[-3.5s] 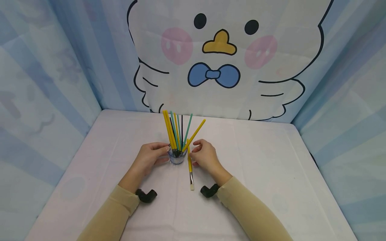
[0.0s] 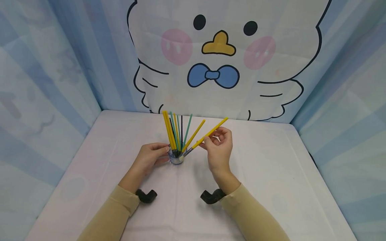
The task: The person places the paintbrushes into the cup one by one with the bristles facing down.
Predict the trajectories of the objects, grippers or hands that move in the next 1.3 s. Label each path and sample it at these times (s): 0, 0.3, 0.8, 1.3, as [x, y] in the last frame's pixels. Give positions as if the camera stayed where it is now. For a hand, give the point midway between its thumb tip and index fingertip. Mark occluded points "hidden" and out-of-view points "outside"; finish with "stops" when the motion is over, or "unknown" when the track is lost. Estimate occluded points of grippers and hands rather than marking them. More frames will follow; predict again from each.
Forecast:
yellow flat paintbrush with pale bristles: [202, 140] [201, 137] [195, 142] [192, 143]
right hand: [211, 132] [207, 132] [201, 137] [197, 140]

